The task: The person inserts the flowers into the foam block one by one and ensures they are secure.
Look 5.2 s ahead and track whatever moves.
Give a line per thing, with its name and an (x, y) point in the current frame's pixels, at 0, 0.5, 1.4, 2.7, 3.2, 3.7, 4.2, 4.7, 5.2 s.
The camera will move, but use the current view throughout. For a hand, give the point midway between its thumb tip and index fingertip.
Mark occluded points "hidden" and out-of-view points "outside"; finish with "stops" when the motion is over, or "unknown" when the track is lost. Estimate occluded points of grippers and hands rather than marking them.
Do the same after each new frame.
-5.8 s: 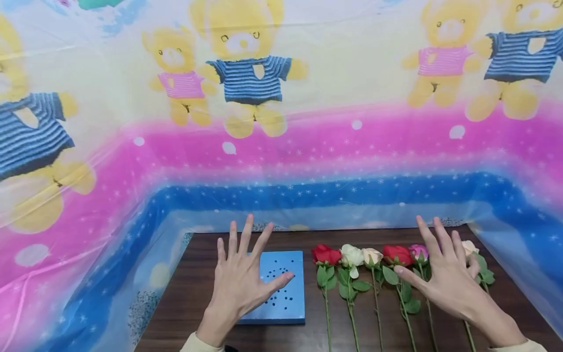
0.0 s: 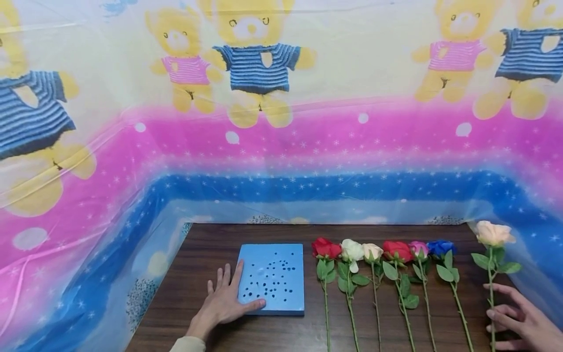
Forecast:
peach rose: (491, 276) (490, 269) (478, 247) (405, 211) (377, 204) (352, 199) (330, 199) (311, 199) (296, 203)
right hand: (469, 289) (470, 282) (451, 259) (385, 228) (359, 222) (337, 220) (316, 220) (299, 221) (285, 225)

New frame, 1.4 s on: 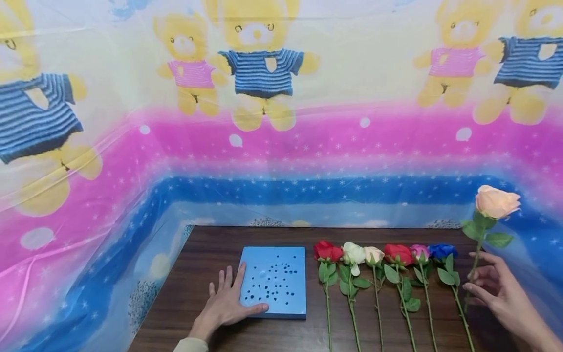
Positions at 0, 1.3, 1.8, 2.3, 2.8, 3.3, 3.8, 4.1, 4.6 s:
peach rose: (479, 250) (407, 213) (378, 207) (354, 202) (332, 202) (313, 202) (297, 205) (285, 207) (270, 209)
right hand: (452, 262) (387, 230) (361, 225) (339, 222) (318, 222) (301, 223) (288, 227) (276, 229) (262, 232)

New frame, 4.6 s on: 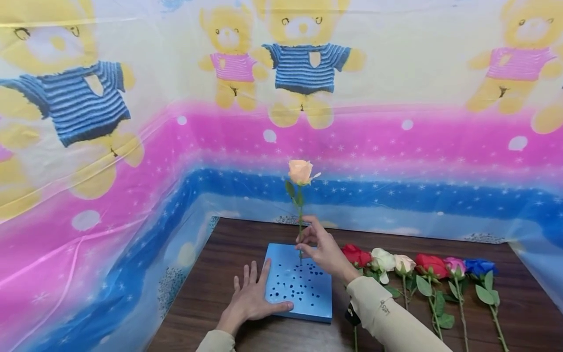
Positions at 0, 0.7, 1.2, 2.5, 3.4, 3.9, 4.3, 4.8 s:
peach rose: (301, 208) (286, 210) (280, 211) (280, 215) stops
right hand: (291, 230) (276, 232) (272, 232) (269, 238) (280, 232) (299, 226) (317, 221) (352, 217)

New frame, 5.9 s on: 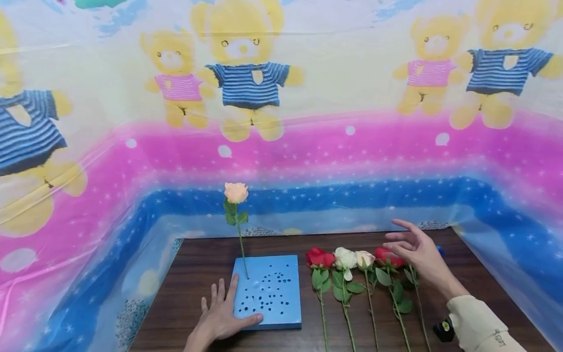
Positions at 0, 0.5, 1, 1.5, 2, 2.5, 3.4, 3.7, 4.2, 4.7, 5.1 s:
blue rose: (442, 285) (442, 285) (442, 285) (442, 285) (442, 285) (442, 285) (442, 285) (444, 287) (443, 284) (448, 283) (454, 274)
right hand: (380, 228) (413, 236) (433, 244) (437, 255) (431, 270) (434, 279) (430, 285) (434, 284) (435, 283) (435, 280) (435, 271)

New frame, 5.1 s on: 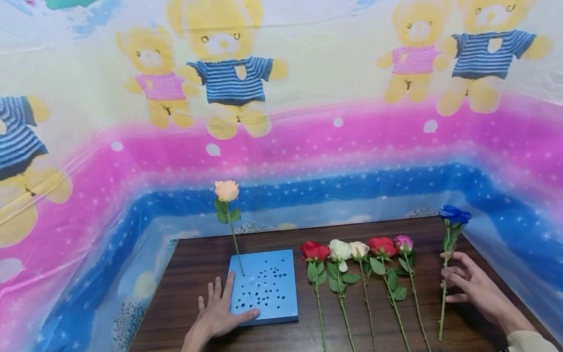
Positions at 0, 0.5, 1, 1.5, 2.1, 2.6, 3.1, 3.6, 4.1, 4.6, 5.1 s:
blue rose: (446, 260) (444, 251) (437, 249) (434, 236) (407, 220) (393, 211) (379, 205) (357, 200) (336, 197) (319, 197) (298, 199)
right hand: (428, 258) (426, 251) (420, 252) (414, 242) (391, 227) (379, 218) (366, 211) (345, 206) (326, 203) (311, 204) (289, 207)

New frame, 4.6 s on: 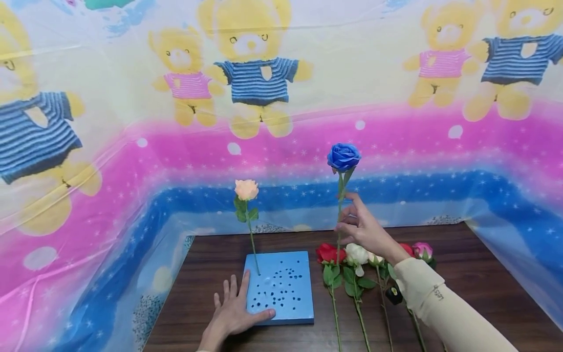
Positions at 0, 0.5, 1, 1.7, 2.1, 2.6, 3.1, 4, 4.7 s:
blue rose: (340, 199) (319, 200) (304, 201) (285, 208) (278, 212) (276, 215) (274, 217) (270, 219) (269, 220)
right hand: (330, 206) (308, 208) (294, 211) (276, 217) (270, 220) (267, 223) (266, 225) (263, 235) (267, 234)

